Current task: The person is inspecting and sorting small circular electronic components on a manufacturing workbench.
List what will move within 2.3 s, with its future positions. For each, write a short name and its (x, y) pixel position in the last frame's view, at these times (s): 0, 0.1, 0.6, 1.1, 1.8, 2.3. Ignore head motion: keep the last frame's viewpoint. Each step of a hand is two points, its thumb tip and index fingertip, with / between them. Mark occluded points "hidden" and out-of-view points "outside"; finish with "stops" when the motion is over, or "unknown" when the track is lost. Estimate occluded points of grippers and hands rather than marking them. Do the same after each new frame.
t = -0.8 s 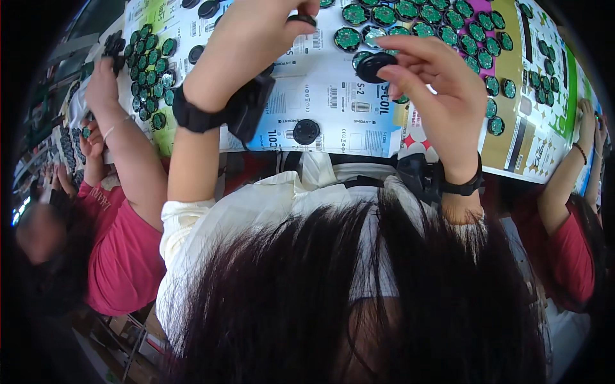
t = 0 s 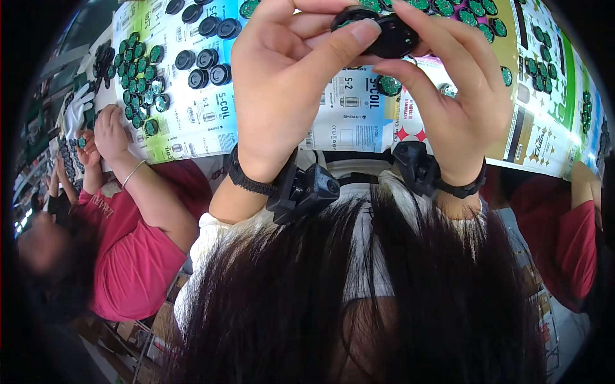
round black component housing: (392, 36) (390, 33) (378, 47) (386, 50) (370, 45) (357, 49)
round black plastic cap: (356, 21) (356, 20) (358, 31) (368, 34) (359, 37) (351, 36)
left hand: (350, 37)/(336, 12) (345, 33)/(340, 11) (315, 44)/(356, 13) (334, 44)/(373, 15) (372, 54)/(376, 21) (346, 43)/(365, 17)
right hand: (383, 63)/(396, 15) (380, 60)/(399, 10) (377, 72)/(385, 14) (372, 83)/(382, 17) (388, 65)/(378, 23) (364, 51)/(366, 8)

